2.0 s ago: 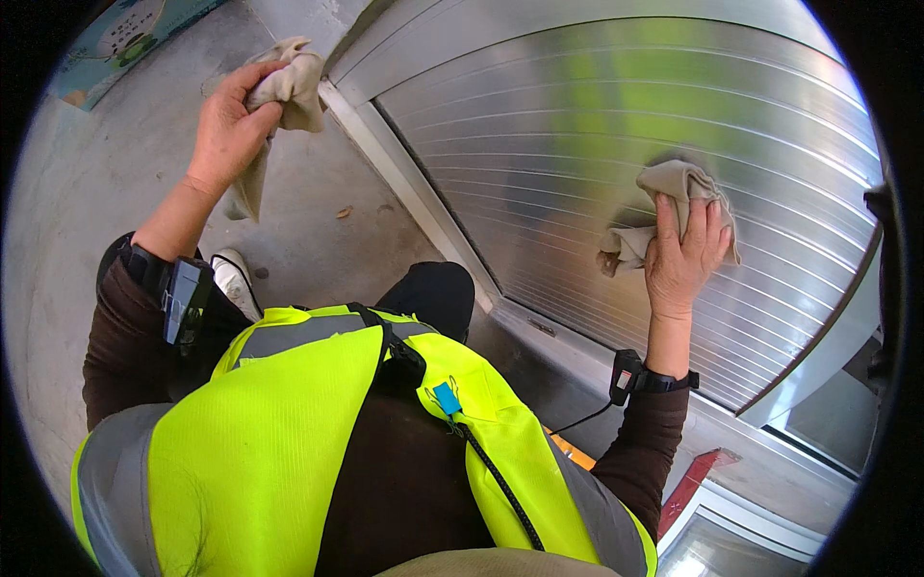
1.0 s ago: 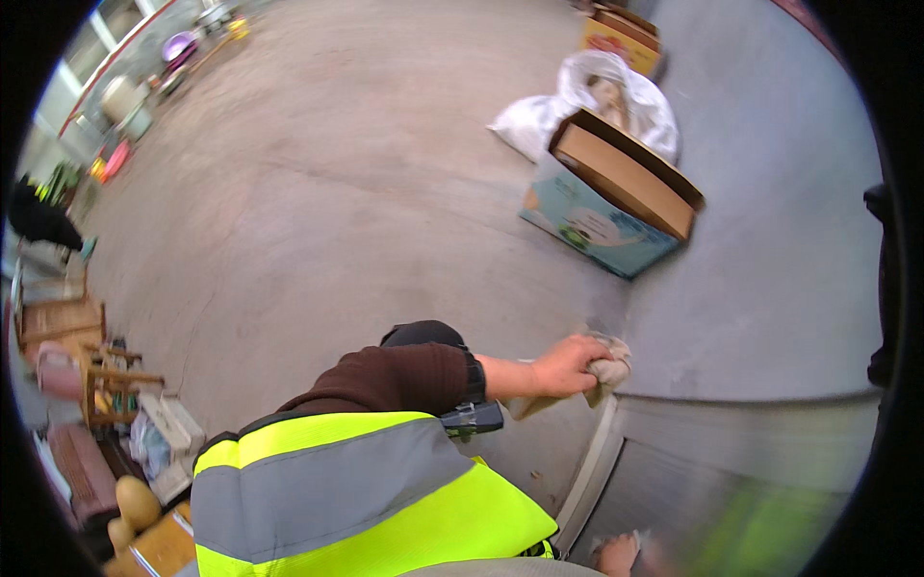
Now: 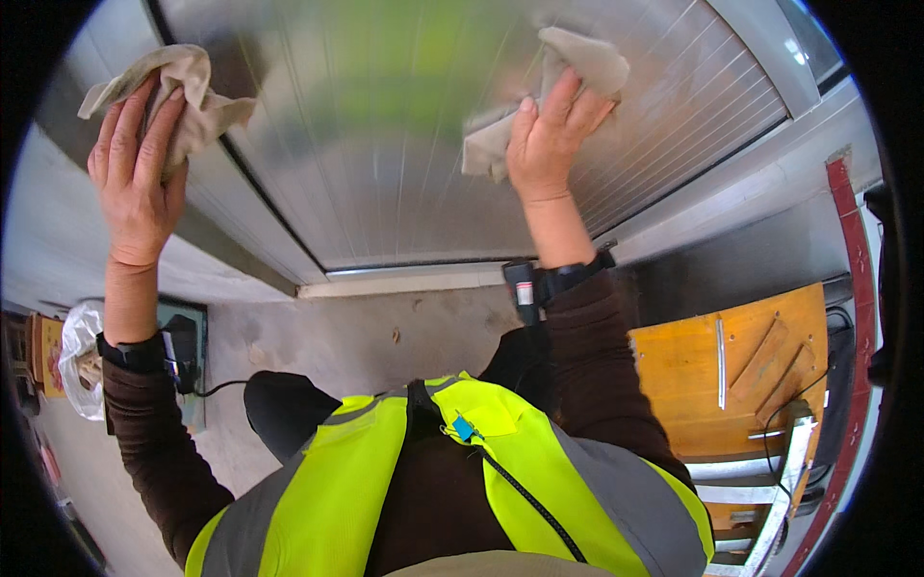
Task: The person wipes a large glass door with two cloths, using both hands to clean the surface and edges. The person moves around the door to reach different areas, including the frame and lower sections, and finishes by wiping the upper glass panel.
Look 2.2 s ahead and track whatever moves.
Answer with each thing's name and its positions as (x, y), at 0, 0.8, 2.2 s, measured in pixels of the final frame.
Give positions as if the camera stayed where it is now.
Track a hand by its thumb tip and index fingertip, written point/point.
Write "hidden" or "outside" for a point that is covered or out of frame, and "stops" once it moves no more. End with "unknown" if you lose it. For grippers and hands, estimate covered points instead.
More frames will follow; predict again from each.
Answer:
beige cleaning cloth: (180, 98) (185, 117) (201, 108)
pale grey-beige cleaning cloth: (553, 91) (615, 65) (523, 144)
left hand: (167, 149)/(176, 94) (166, 144)/(175, 101) (190, 132)/(185, 92)
right hand: (540, 97)/(591, 60) (606, 58)/(655, 39) (554, 145)/(524, 135)

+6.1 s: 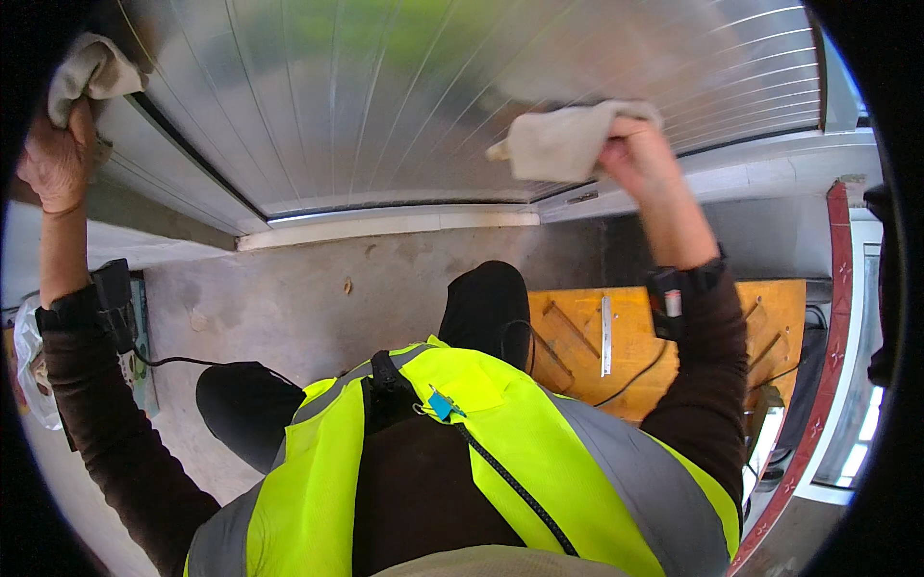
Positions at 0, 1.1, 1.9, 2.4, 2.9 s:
beige cleaning cloth: (92, 75) (73, 83) hidden (182, 328) (174, 264)
pale grey-beige cleaning cloth: (569, 140) (501, 199) (558, 135) (617, 72) (638, 91)
right hand: (601, 122)/(591, 106) (478, 214)/(477, 212) (667, 111)/(680, 105) (640, 89)/(668, 97) (637, 87)/(682, 98)

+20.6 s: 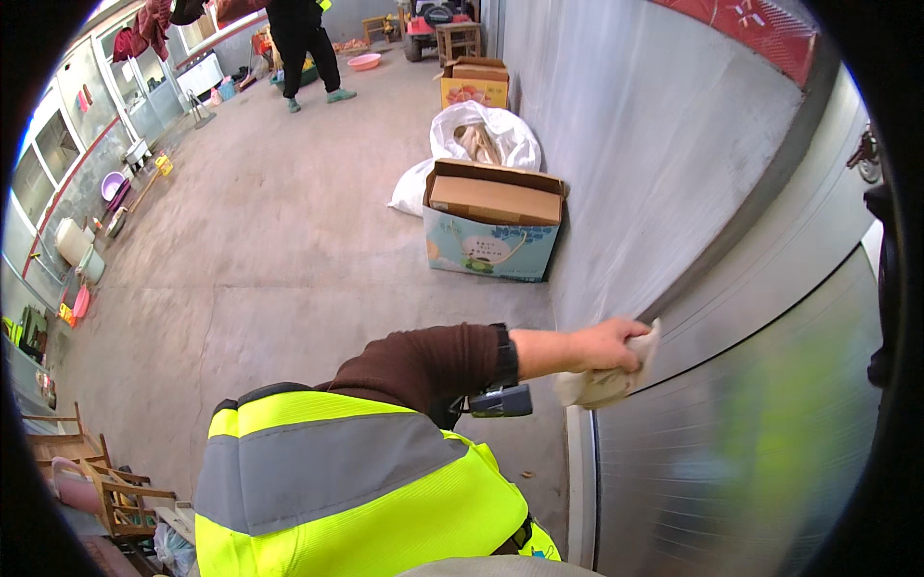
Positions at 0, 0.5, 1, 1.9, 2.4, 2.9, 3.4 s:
beige cleaning cloth: (612, 375) (611, 397) (626, 376) (590, 337) (618, 443) (622, 419) (638, 325)
pale grey-beige cleaning cloth: hidden hidden hidden (661, 504) (622, 492) (642, 471) (710, 468)
left hand: (630, 370)/(652, 349) (594, 392)/(627, 382) (629, 355)/(644, 345) (577, 329)/(593, 333) (630, 423)/(657, 427) (649, 399)/(658, 406) (644, 322)/(651, 289)

